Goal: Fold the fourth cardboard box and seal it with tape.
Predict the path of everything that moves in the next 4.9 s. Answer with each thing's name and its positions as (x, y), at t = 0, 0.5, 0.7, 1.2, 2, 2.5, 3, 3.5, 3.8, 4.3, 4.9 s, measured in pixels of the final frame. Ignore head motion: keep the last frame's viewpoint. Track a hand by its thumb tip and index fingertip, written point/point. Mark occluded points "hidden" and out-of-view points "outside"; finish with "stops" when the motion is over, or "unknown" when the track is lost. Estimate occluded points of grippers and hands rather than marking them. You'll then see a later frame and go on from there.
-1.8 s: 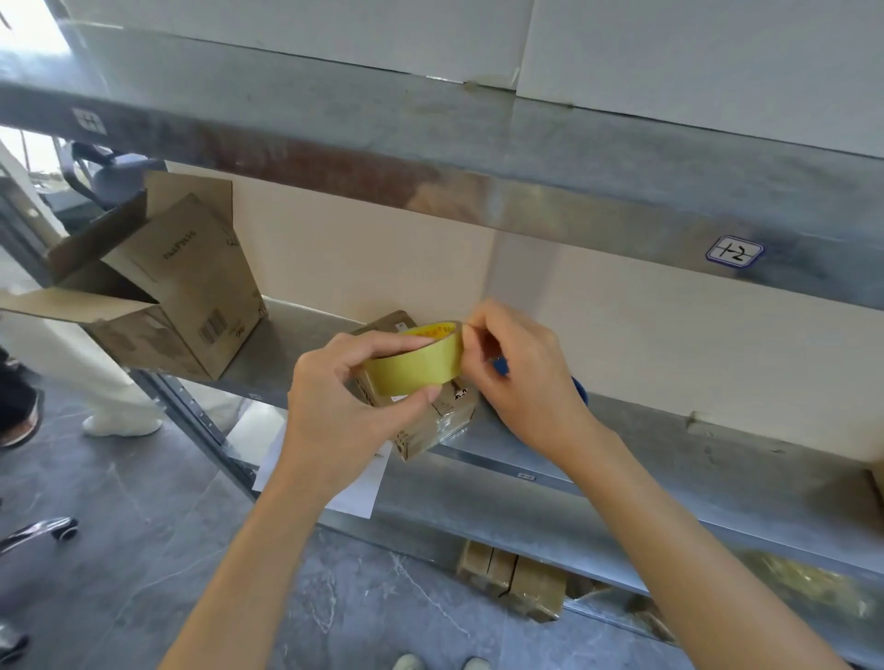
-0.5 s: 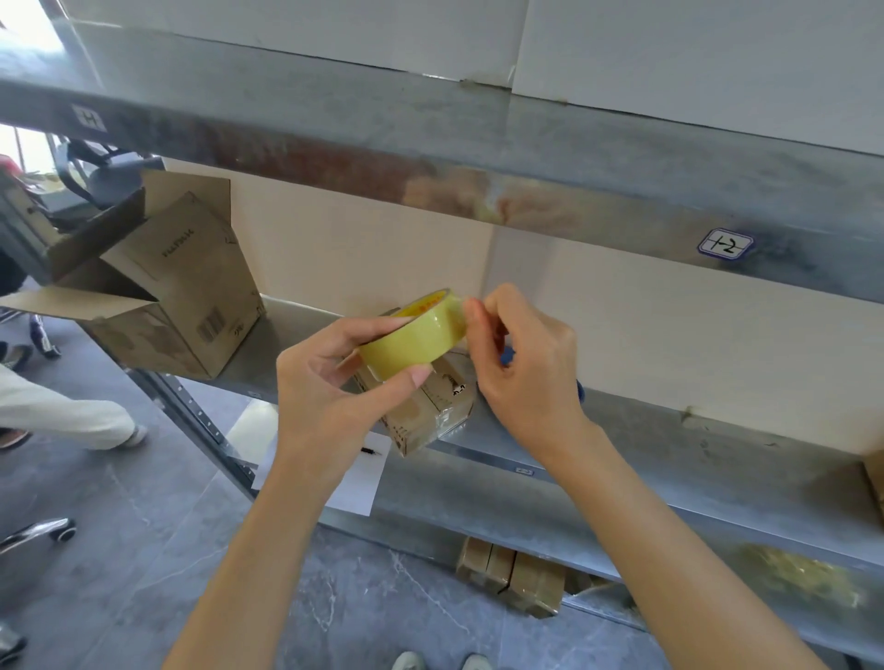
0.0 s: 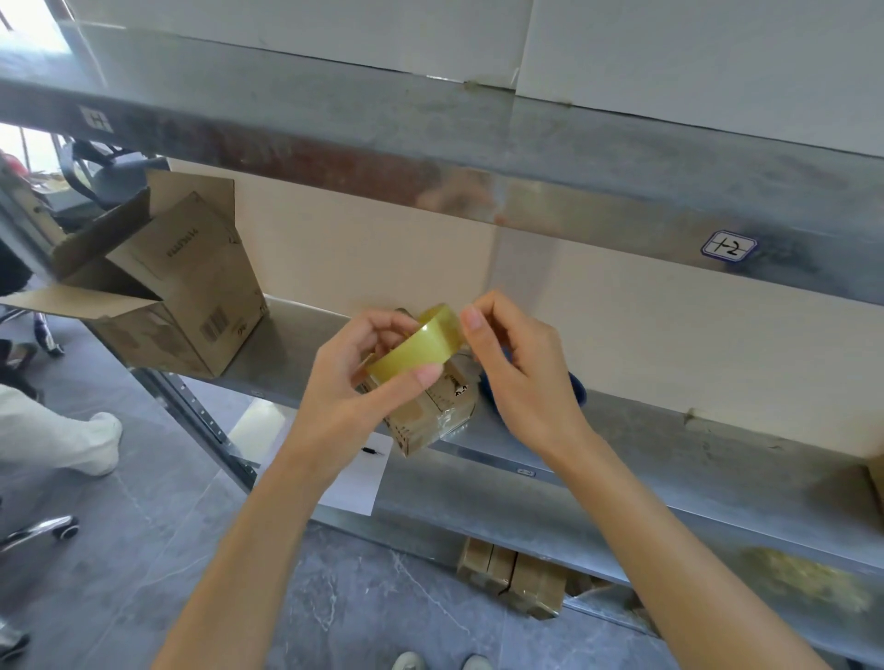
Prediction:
yellowish tape roll: (416, 345) (404, 350) (403, 352) (406, 338) (402, 340) (406, 354) (406, 358) (411, 364) (420, 372) (457, 397) (491, 434)
left hand: (444, 372)/(425, 333) (428, 370)/(431, 370) (427, 383)/(435, 374) (422, 370)/(435, 358) (414, 388)/(419, 356) (428, 372)/(427, 367) (429, 386)/(427, 381) (421, 389)/(414, 380) (418, 402)/(417, 369) (462, 425)/(467, 382) (490, 389)/(488, 390)
right hand: (462, 309)/(461, 343) (404, 362)/(450, 366) (408, 349)/(450, 359) (440, 318)/(445, 346) (454, 309)/(459, 316) (462, 347)/(430, 351) (410, 378)/(441, 380) (451, 380)/(473, 385) (453, 391)/(465, 371) (484, 385)/(489, 372) (514, 379)/(518, 378)

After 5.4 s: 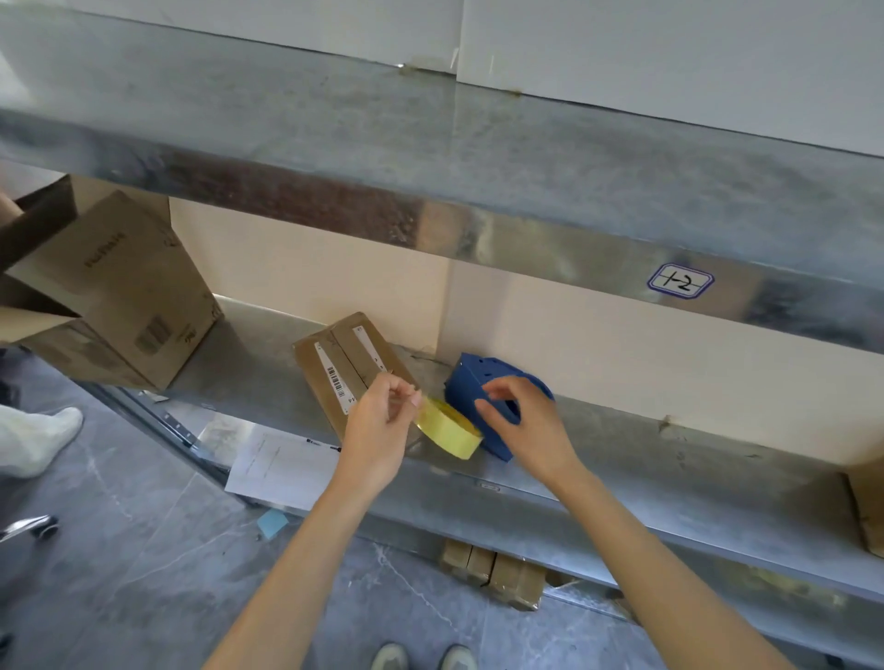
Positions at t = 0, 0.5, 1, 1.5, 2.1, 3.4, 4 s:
yellowish tape roll: (447, 427) (436, 437) (440, 435) (448, 424) (440, 449) hidden hidden
blue tape dispenser: (489, 398) (492, 398) (515, 405) (497, 419) (469, 434) (447, 436) (435, 437)
left hand: (417, 393)/(416, 396) (410, 392)/(409, 396) (412, 387)/(417, 389) (416, 368)/(423, 376) (411, 378)/(421, 386) (404, 386)/(410, 384) (396, 386)/(399, 384)
right hand: (478, 404)/(483, 391) (481, 409)/(502, 419) (516, 398)/(500, 395) (511, 401)/(490, 400) (479, 420)/(460, 427) (493, 367)/(445, 394) (480, 363)/(457, 370)

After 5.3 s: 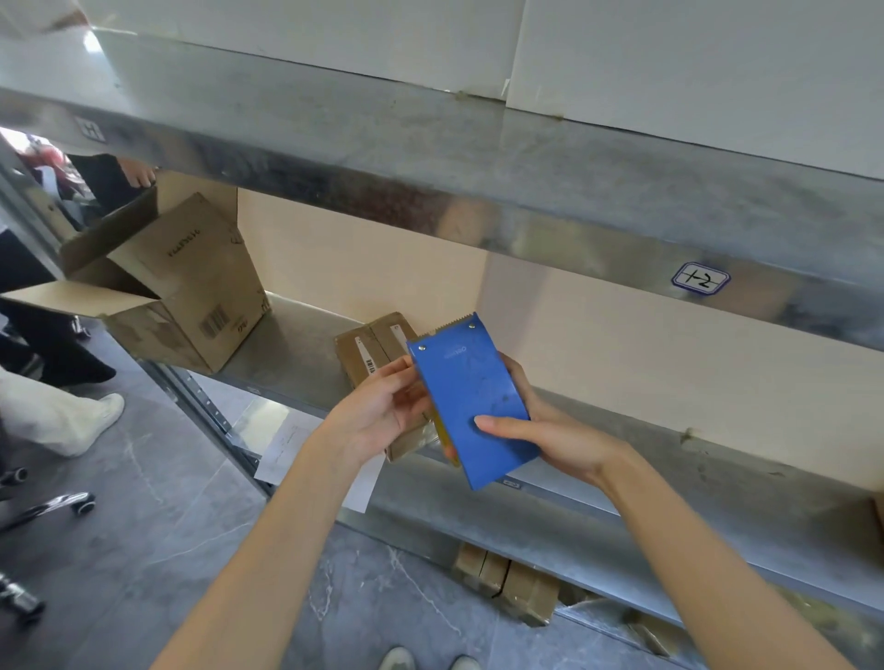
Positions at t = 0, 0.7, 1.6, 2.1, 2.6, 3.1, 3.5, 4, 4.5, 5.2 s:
yellowish tape roll: (445, 437) hidden (554, 399) (556, 419) (551, 425) (553, 427) (554, 428) (550, 435) (541, 429) (542, 428)
blue tape dispenser: (474, 401) (490, 411) (540, 422) (535, 431) (532, 437) stops
left hand: (429, 367)/(443, 354) (445, 383)/(459, 377) (482, 401)/(488, 398) (469, 421)/(486, 423) (468, 450)/(488, 444) (462, 442)/(488, 435) (472, 438)/(485, 429) (471, 447)/(492, 444) (475, 432)/(487, 432) (472, 432)/(486, 428)
right hand: (472, 427)/(480, 356) (494, 438)/(500, 360) (552, 466)/(522, 401) (536, 460)/(525, 396) (523, 466)/(512, 407) (526, 465)/(518, 402) (533, 491)/(524, 410) (528, 452)/(519, 406) (535, 458)/(525, 407) (529, 459)/(517, 407)

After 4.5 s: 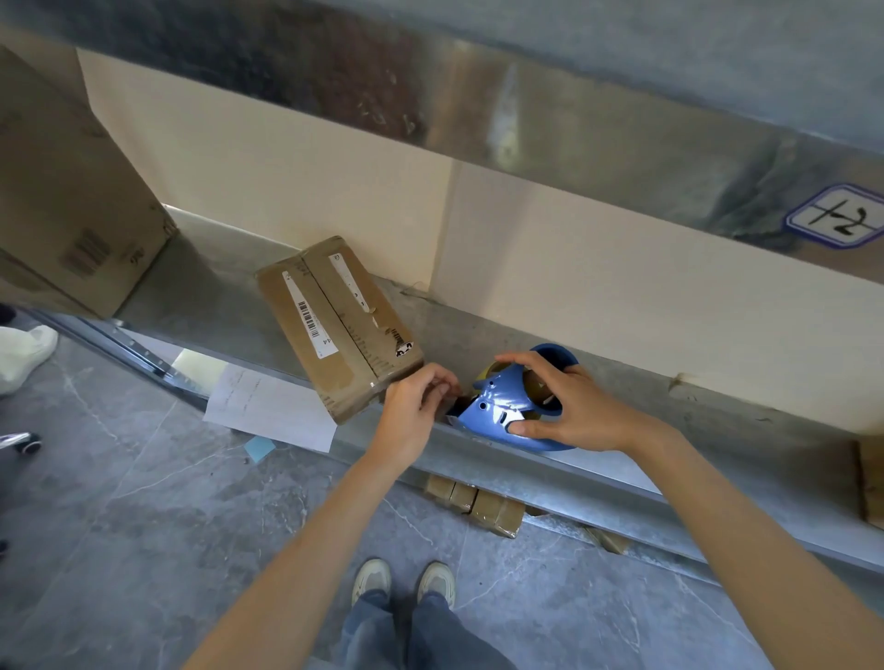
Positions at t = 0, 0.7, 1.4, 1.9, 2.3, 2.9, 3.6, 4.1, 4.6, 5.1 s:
yellowish tape roll: (517, 383) (517, 382) (512, 383) (511, 381) (503, 377) (513, 381) (491, 372) (489, 385) hidden hidden
blue tape dispenser: (508, 405) (504, 403) (501, 403) (499, 402) (508, 402) (496, 398) (489, 412) (473, 405) (474, 405) (475, 414)
small closed cardboard box with white labels: (340, 327) (340, 327) (340, 327) (340, 327) (307, 311) stops
left hand: (439, 387)/(453, 388) (435, 387)/(451, 384) (435, 398)/(452, 396) (440, 403)/(445, 395) (418, 376)/(440, 377) (438, 381)/(450, 381) (446, 363)/(452, 365) (445, 363)/(452, 366) (443, 369)/(451, 372) (448, 381)/(453, 386)
right hand: (508, 422)/(498, 361) (501, 426)/(488, 360) (500, 426)/(486, 360) (497, 432)/(480, 365) (512, 431)/(496, 367) (498, 460)/(491, 340) (482, 403)/(466, 364) (465, 385)/(449, 349) (465, 414)/(461, 340) (467, 432)/(481, 342)

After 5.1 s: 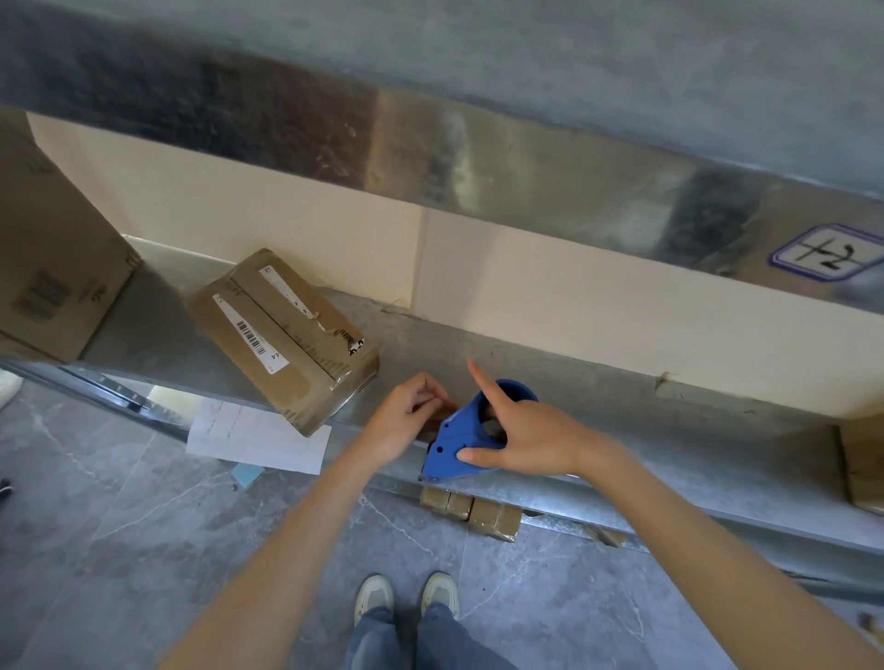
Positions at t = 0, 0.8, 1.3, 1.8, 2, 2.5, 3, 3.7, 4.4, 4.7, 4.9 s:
yellowish tape roll: hidden (499, 426) (497, 422) (505, 434) (503, 438) (504, 435) (488, 414) (490, 420) (483, 415) (480, 398) (474, 407)
blue tape dispenser: (467, 434) (473, 432) (470, 431) (474, 438) (476, 439) (476, 437) (468, 458) (473, 459) (488, 459) (482, 448) (476, 456)
left hand: (437, 400)/(442, 404) (443, 401)/(449, 405) (442, 408)/(449, 411) (443, 408)/(451, 413) (446, 407)/(452, 411) (444, 407)/(452, 412) (449, 406)/(452, 409) (450, 418)/(459, 415) (440, 434)/(455, 411) (427, 429)/(445, 421) (415, 444)/(440, 444)
right hand: (460, 453)/(468, 359) (501, 432)/(491, 415) (481, 427)/(486, 415) (480, 447)/(484, 417) (512, 462)/(486, 421) (512, 465)/(494, 417) (463, 505)/(486, 446) (487, 489)/(482, 449) (491, 508)/(501, 445) (479, 503)/(497, 425) (467, 511)/(489, 429)

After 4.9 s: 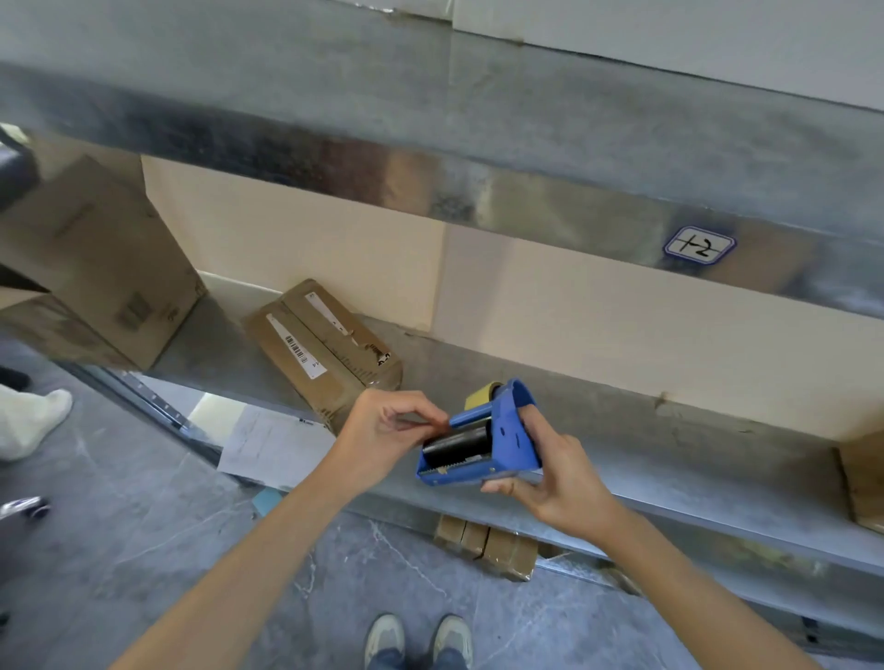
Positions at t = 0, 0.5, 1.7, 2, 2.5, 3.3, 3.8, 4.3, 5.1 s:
yellowish tape roll: (482, 398) (466, 410) (467, 408) (472, 400) (467, 413) (466, 413) hidden hidden (474, 373)
blue tape dispenser: (483, 438) (462, 455) (477, 457) (483, 445) (490, 448) (501, 416) (478, 429) (472, 428) (504, 427)
left hand: (433, 433)/(453, 426) (416, 444)/(401, 438) (416, 409)/(417, 405) (429, 409)/(429, 385) (457, 426)/(476, 394) (464, 419)/(467, 397) (433, 422)/(436, 414) (426, 410)/(437, 410) (459, 384)/(442, 378)
right hand: (475, 481)/(495, 418) (461, 493)/(481, 448) (479, 496)/(490, 455) (478, 488)/(495, 441) (484, 484)/(491, 431) (489, 469)/(511, 378) (481, 476)/(506, 404) (468, 483)/(487, 374) (495, 468)/(493, 394)

